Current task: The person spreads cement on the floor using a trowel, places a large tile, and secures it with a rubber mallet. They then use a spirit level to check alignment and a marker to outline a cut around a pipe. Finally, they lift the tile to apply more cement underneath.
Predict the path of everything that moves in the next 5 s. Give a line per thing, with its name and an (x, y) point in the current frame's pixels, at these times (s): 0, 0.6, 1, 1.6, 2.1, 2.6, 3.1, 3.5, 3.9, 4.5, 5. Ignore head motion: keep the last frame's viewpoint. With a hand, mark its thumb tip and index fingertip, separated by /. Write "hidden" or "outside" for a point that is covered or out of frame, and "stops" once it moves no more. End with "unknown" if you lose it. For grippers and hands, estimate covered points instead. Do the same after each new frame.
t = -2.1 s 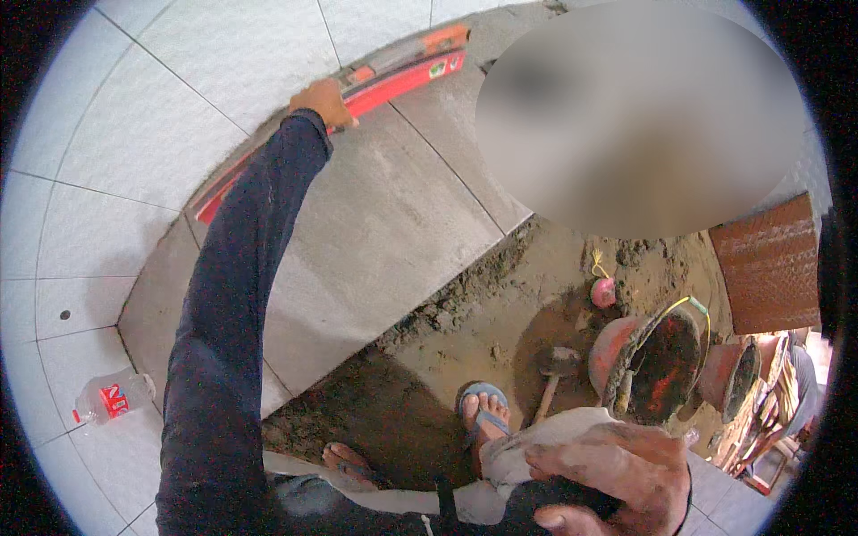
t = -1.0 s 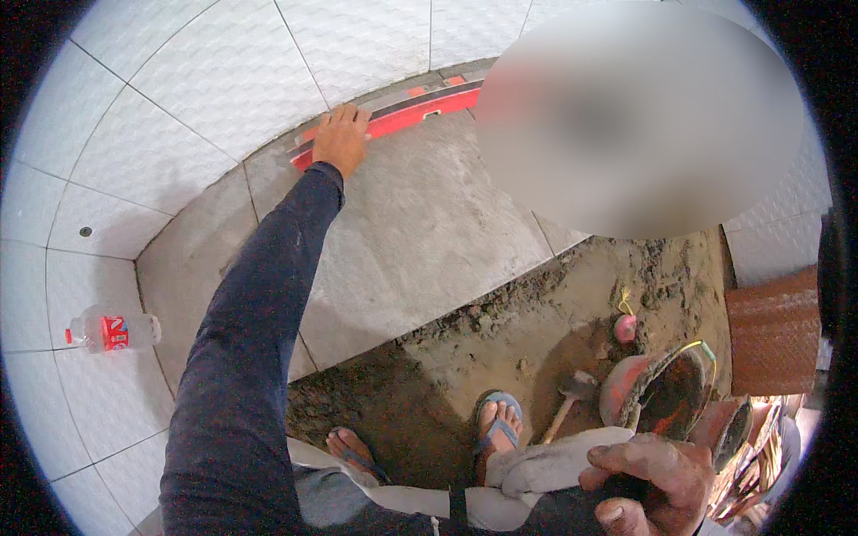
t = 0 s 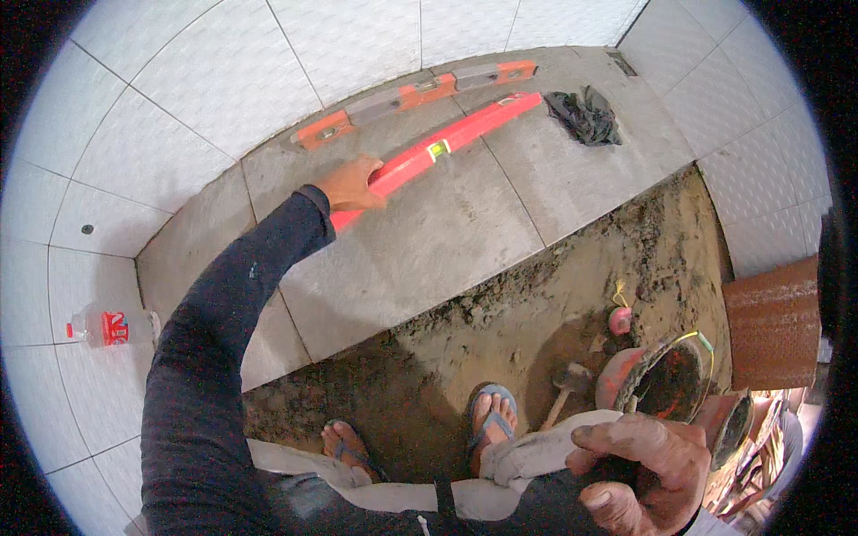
red spirit level: (436, 150) (415, 148) (416, 149) (475, 187) (476, 187) (476, 184) (444, 152) stops
left hand: (383, 198)/(381, 168) (363, 209)/(360, 161) (369, 199)/(361, 175) (460, 251)/(438, 207) (473, 252)/(440, 207) (443, 236)/(436, 197) (390, 179)/(389, 154) (268, 297)/(273, 268) (311, 368)/(294, 332) (278, 329)/(273, 321) (132, 299)/(113, 316)
right hand: (585, 506)/(598, 432) (559, 458)/(570, 397) (569, 450)/(569, 380) (565, 463)/(575, 396) (568, 476)/(577, 403) (564, 476)/(566, 408) (591, 463)/(593, 418) (578, 451)/(569, 388) (504, 427)/(511, 363) (443, 389)/(466, 343) (392, 381)/(403, 355)

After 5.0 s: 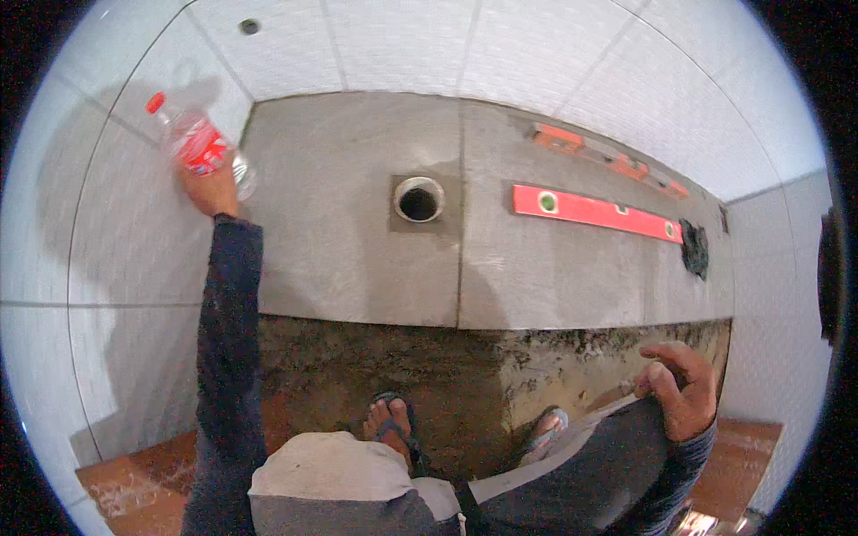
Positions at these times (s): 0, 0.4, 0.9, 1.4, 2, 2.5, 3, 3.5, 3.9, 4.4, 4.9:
plastic water bottle with red label: (202, 149) (358, 93) (546, 91) (556, 108) stops
left hand: (231, 147)/(188, 152) (376, 107)/(343, 85) (546, 112)/(519, 80) (563, 139)/(528, 93) (349, 309)/(332, 289) (305, 321)/(296, 318) (340, 164)/(320, 145) (326, 160)/(305, 141) (350, 183)/(331, 164) (370, 243)/(361, 222) (332, 248)/(328, 223)
right hand: (654, 374)/(649, 359) (685, 413)/(676, 397) (713, 405)/(694, 394) (691, 385)/(677, 371) (685, 379)/(671, 365) (668, 363)/(657, 356) (670, 365)/(662, 366) (741, 406)/(742, 394) (736, 415)/(738, 406) (755, 472)/(759, 460) unknown

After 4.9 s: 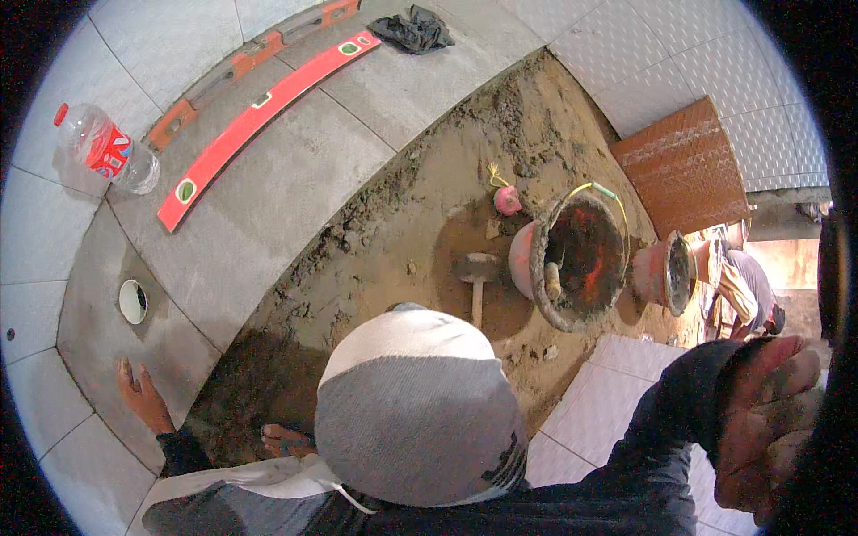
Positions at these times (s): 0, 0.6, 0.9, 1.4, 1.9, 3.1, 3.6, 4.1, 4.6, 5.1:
red marker pen: hidden hidden hidden hidden (219, 304) (136, 229) (109, 250) (116, 257) (117, 252) (110, 211)
small white marker cap: hidden hidden hidden hidden (202, 318) (89, 336) stops
left hand: (140, 369)/(125, 357) (158, 367)/(141, 354) (165, 378)/(148, 368) (154, 380)/(140, 371) (176, 362)/(178, 333) (90, 336)/(88, 337) stops

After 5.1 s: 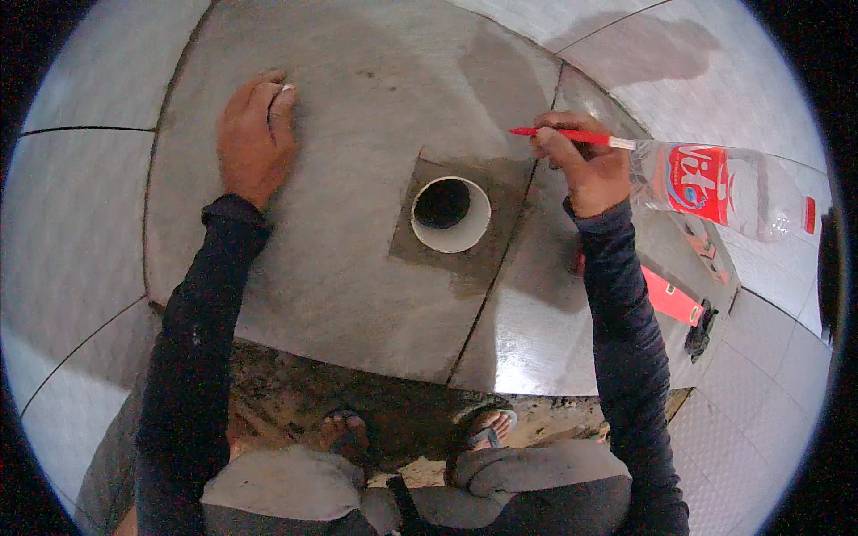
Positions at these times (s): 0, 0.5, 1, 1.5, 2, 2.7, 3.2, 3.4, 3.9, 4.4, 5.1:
red marker pen: (574, 135) (502, 155) (490, 150) (534, 168) (568, 185) (636, 234) (542, 379) (540, 387) (519, 396) (420, 389) outside
small white marker cap: (288, 87) (287, 89) (287, 86) (282, 86) (281, 85) (365, 244) (434, 361) (442, 368) (447, 395) (368, 390) hidden
left hand: (285, 92)/(280, 84) (287, 93)/(281, 86) (287, 92)/(281, 87) (284, 90)/(279, 86) (282, 90)/(276, 87) (284, 101)/(281, 89) (435, 373)/(436, 355) (439, 376)/(443, 361) (447, 406)/(451, 387) (381, 398)/(381, 384) (245, 330)/(240, 313)
right hand: (541, 135)/(539, 125) (476, 158)/(472, 145) (466, 157)/(460, 145) (509, 173)/(505, 161) (547, 187)/(544, 178) (625, 233)/(616, 226) (519, 390)/(519, 373) (522, 396)/(518, 377) (493, 411)/(495, 398) (488, 395)/(485, 380) outside

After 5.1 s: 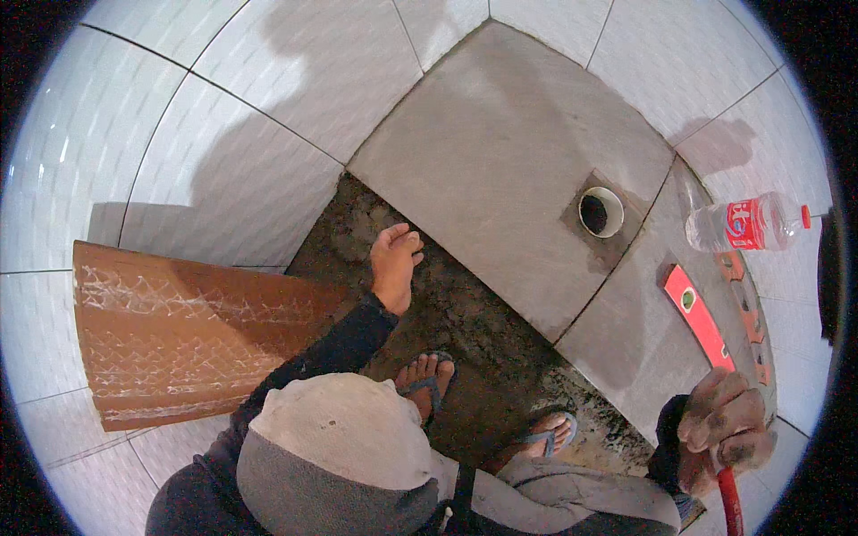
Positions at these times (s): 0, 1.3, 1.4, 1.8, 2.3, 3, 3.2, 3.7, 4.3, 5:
cement trowel with wooden handle: hidden hidden hidden hidden hidden hidden hidden outside outside (445, 309)
left hand: (415, 233)/(410, 226) (395, 204)/(399, 208) (396, 203)/(398, 207) (401, 203)/(405, 208) (385, 201)/(391, 202) (378, 203)/(384, 203) (365, 182)/(376, 188) (354, 165)/(362, 178) (374, 176)/(381, 185) (400, 194)/(404, 196)
right hand: (692, 494)/(720, 459) (522, 311)/(513, 307) (520, 309)/(510, 305) (529, 304)/(517, 302) (501, 273)/(477, 274) (474, 309)/(474, 322) (681, 381)/(680, 380) outside outside (441, 342)/(445, 339)

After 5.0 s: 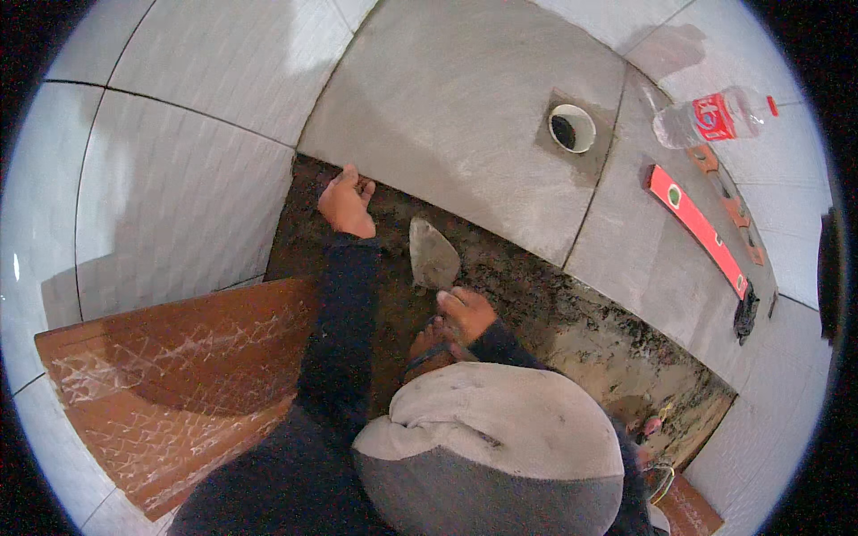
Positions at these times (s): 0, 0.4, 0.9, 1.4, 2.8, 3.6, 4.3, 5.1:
cement trowel with wooden handle: (437, 271) (424, 260) (408, 225) (413, 238) (382, 255) (356, 204) (354, 211) (358, 204)
left hand: (352, 167)/(357, 169) (348, 169)/(352, 170) (350, 168)/(354, 170) (345, 179)/(346, 179) (330, 174)/(327, 174) (332, 173)/(330, 170) (320, 176)/(323, 175) (319, 177)/(323, 173)
right hand: (445, 305)/(447, 301) (407, 310)/(411, 294) (395, 225)/(389, 247) (396, 267)/(407, 262) (374, 282)/(386, 289) (350, 200)/(343, 222) (342, 230)/(346, 240) (347, 210)/(351, 228)

